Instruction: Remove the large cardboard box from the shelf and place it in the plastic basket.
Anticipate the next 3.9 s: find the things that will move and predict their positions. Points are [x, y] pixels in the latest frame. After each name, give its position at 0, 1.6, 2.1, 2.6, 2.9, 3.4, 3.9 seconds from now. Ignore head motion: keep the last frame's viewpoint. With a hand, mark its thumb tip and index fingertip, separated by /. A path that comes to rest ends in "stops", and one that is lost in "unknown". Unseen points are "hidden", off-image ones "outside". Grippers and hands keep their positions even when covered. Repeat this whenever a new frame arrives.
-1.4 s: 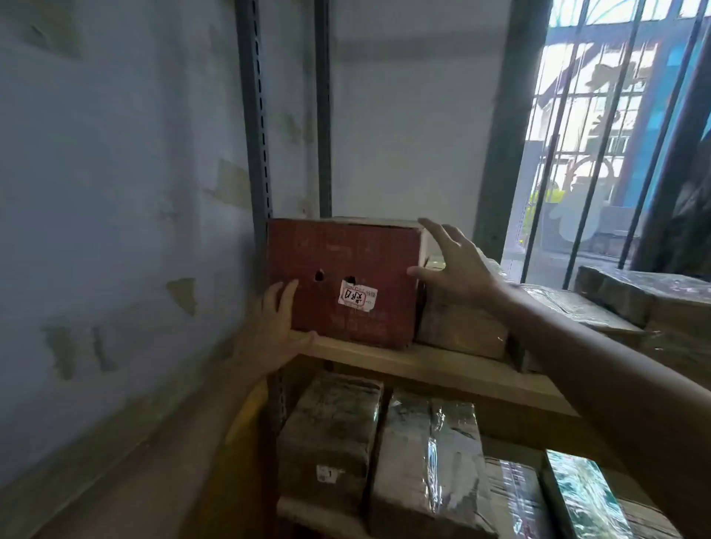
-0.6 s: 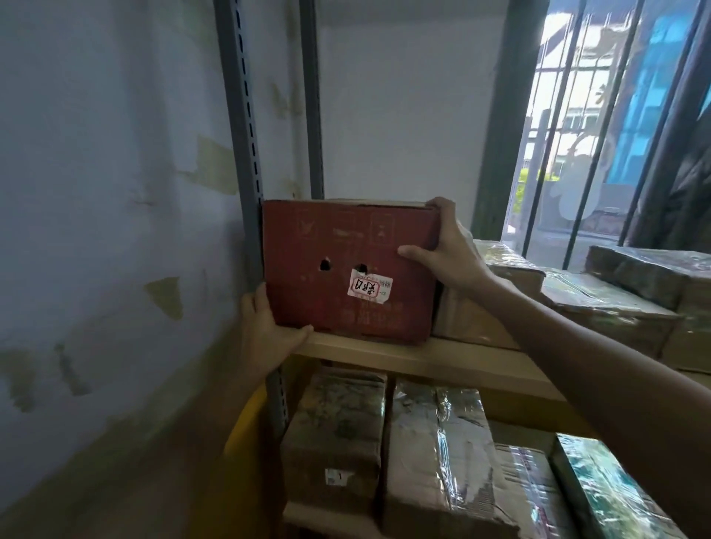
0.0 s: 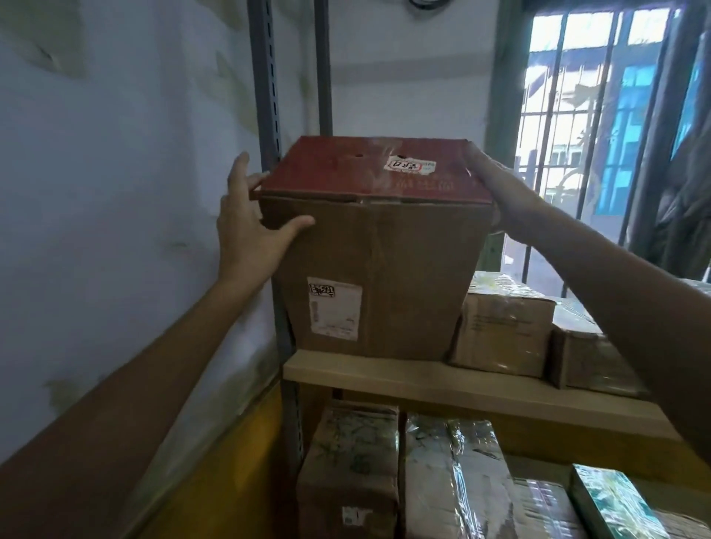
large cardboard box with red side: [375, 250] hidden hidden hidden outside outside outside

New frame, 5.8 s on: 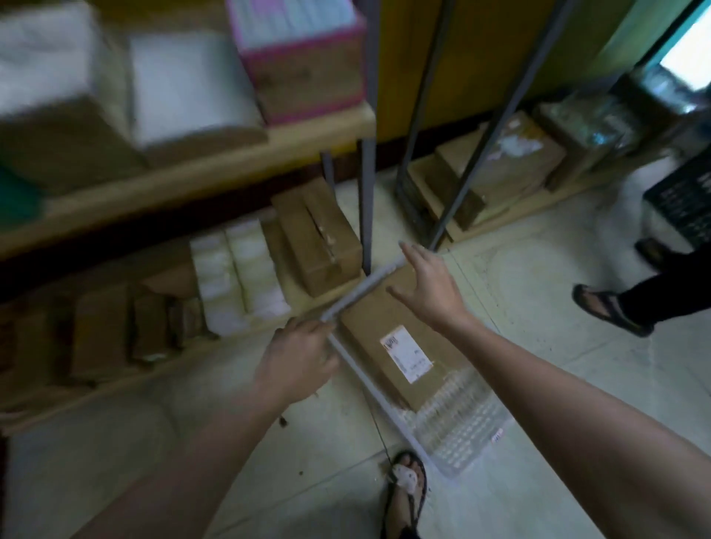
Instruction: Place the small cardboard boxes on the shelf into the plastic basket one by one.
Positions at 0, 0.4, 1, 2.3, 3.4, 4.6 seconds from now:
left hand: [339, 346]/[336, 312] outside unknown

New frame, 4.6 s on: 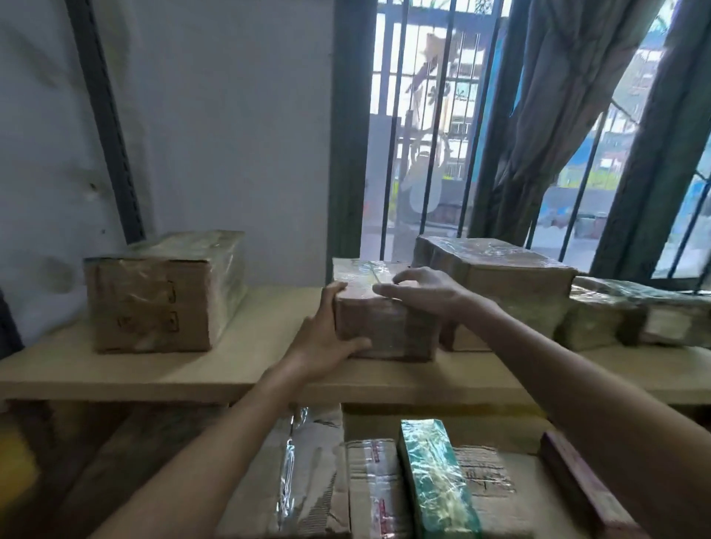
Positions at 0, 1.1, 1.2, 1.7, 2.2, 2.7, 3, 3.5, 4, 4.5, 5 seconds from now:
flat cardboard box with red fruit print: [383, 311] [361, 232] [367, 221] [318, 290] [294, 306] [275, 303] stops
medium taped box with white label and red sticker: [500, 289] [500, 289] [500, 289] [500, 289] [500, 289] [500, 289] [475, 296] [456, 246] [447, 237] [448, 249] [477, 252]
left hand: [374, 342]/[350, 282] [333, 215]/[301, 190] [359, 249]/[306, 198] [305, 326]/[291, 278] [307, 295]/[301, 264] [483, 302]/[449, 255] [486, 324]/[451, 293] [475, 284]/[438, 246] [455, 255]/[414, 202] [441, 269]/[411, 217] [459, 234]/[455, 194]
right hand: [373, 286]/[388, 286] [387, 187]/[406, 144] [395, 181]/[415, 144] [337, 256]/[352, 219] [323, 263]/[333, 250] [504, 237]/[510, 212] [524, 295]/[524, 257] [558, 194]/[542, 206] [520, 190]/[529, 152] [520, 198]/[524, 163] [554, 232]/[547, 173]

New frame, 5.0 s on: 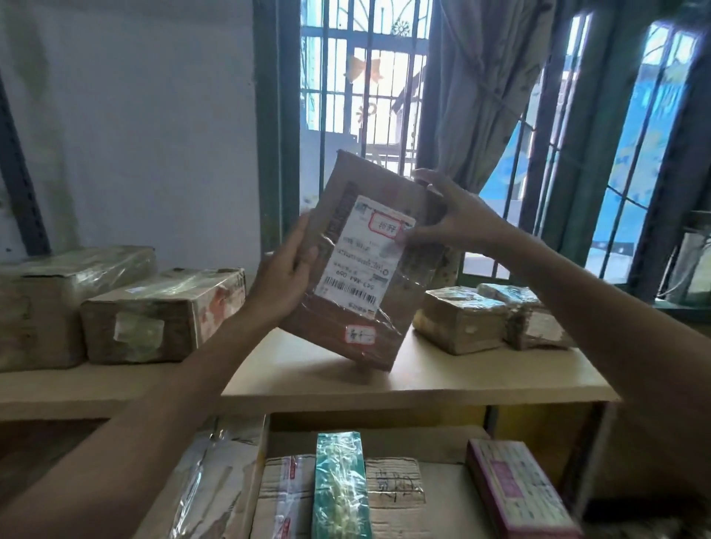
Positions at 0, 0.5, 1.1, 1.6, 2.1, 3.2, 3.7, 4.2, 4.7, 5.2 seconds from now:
medium taped box with white label and red sticker: [364, 261] [410, 264] [656, 330] outside outside outside outside outside outside outside
left hand: [313, 243]/[310, 204] [366, 236]/[347, 198] [564, 351]/[518, 317] outside outside outside outside outside outside outside
right hand: [394, 239]/[404, 184] [453, 239]/[461, 223] outside outside outside outside outside outside outside outside

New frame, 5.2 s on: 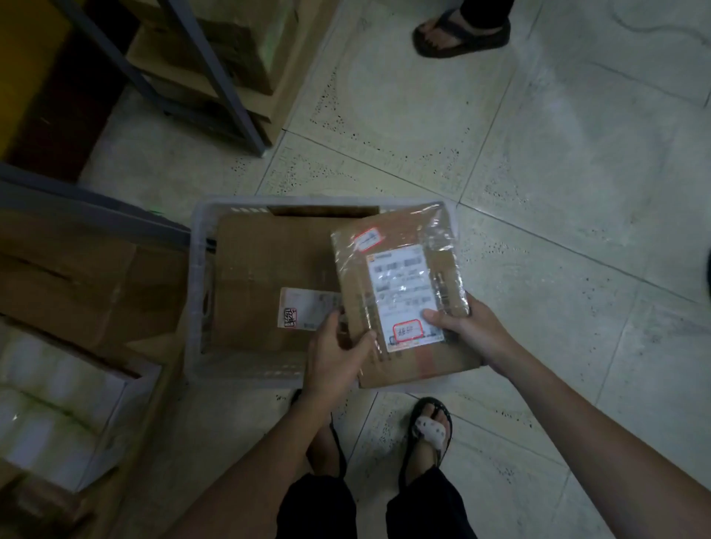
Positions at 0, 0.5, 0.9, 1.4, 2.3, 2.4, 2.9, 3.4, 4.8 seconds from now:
medium taped box with white label and red sticker: [404, 296] [276, 264] [248, 242] [203, 279] stops
left hand: [374, 332]/[361, 310] [245, 309]/[178, 290] [237, 318]/[176, 276] [147, 395]/[91, 345] unknown
right hand: [420, 313]/[426, 293] [325, 261]/[354, 232] [293, 251]/[308, 192] [160, 256]/[163, 153] unknown

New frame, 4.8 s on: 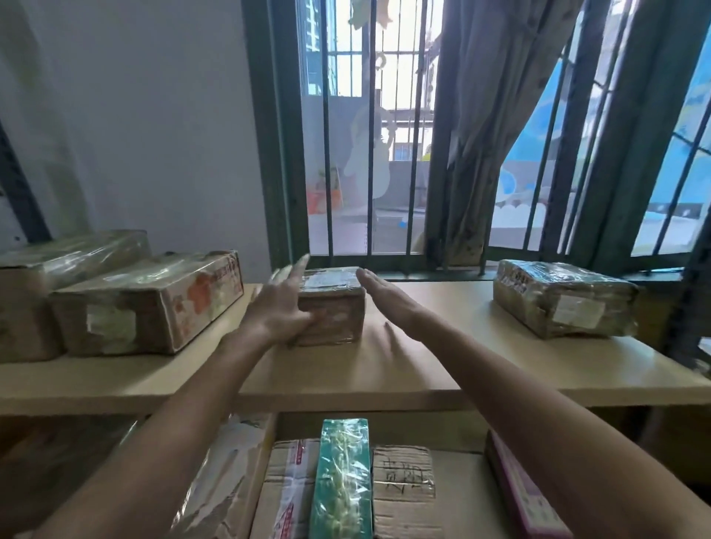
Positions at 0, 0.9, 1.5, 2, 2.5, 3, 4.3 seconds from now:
small tape-wrapped box with red-stamped label: [563, 298] [539, 294] [525, 253] [496, 266] [589, 243] outside outside
left hand: [327, 310]/[305, 251] [557, 338]/[528, 268] [529, 280]/[480, 210] [516, 297]/[482, 224] [577, 292]/[497, 273] outside outside
right hand: [356, 269]/[356, 266] [554, 328]/[580, 269] [572, 216]/[581, 190] [539, 253]/[560, 199] [657, 269]/outside outside outside

